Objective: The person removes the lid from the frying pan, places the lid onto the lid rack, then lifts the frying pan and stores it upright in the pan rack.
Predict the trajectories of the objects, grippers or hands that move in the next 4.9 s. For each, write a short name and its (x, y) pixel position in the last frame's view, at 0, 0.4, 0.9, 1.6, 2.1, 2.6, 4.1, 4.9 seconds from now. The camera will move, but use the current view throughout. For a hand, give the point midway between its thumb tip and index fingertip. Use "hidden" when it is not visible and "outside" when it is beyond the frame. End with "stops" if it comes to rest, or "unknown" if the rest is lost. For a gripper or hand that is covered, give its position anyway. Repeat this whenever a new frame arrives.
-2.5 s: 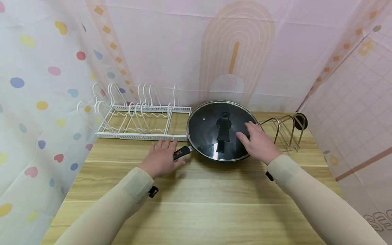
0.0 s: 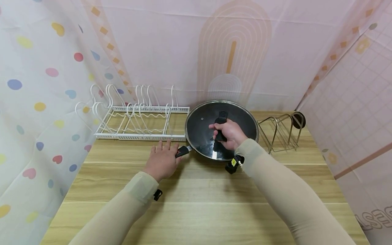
glass lid with black handle: (221, 130) (222, 129) (223, 128) (225, 123) (229, 119) (238, 113) (268, 108) (285, 106)
right hand: (207, 122) (207, 122) (208, 121) (211, 115) (215, 111) (221, 106) (249, 102) (264, 99)

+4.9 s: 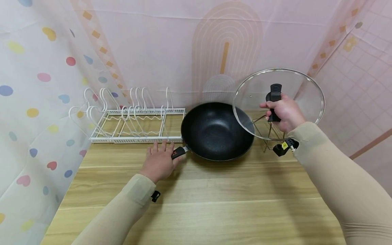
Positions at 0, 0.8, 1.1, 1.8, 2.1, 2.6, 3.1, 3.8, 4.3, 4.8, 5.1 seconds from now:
glass lid with black handle: (278, 104) (294, 100) (300, 99) (311, 97) (315, 96) (320, 93) (321, 94) (318, 98) (316, 102) (313, 105) (311, 107)
right hand: (257, 98) (269, 95) (273, 94) (280, 95) (283, 92) (286, 93) (286, 93) (290, 95) (287, 100) (287, 103) (286, 106)

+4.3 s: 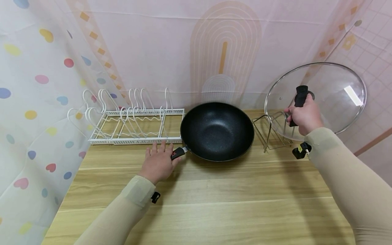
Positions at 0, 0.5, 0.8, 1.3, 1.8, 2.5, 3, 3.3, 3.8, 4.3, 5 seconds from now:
glass lid with black handle: (315, 101) (313, 104) (311, 106) (308, 108) (304, 110) (302, 111) (299, 113) (298, 114) (297, 114) stops
right hand: (287, 99) (287, 103) (286, 105) (284, 107) (281, 110) (278, 111) (275, 113) (275, 113) (274, 113) (272, 112) (270, 112)

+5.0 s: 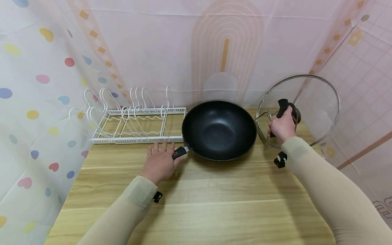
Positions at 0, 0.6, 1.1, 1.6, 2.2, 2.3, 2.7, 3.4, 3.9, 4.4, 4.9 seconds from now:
right hand: (273, 111) (272, 110) (272, 110) (272, 110) (272, 110) (272, 110) (272, 110) (275, 108) (263, 107) (246, 115) (237, 125)

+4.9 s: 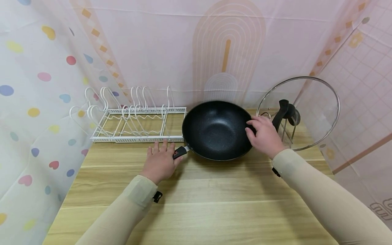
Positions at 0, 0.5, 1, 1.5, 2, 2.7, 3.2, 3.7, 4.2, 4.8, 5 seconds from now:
right hand: (237, 126) (230, 140) (227, 144) (226, 148) (225, 150) (224, 150) (225, 150) (225, 148) (226, 146) (222, 147) (222, 147)

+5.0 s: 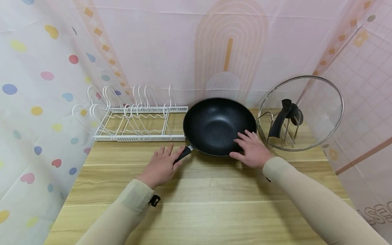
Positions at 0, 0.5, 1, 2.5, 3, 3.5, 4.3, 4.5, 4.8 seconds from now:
left hand: (175, 153) (176, 155) (178, 157) (180, 160) unknown

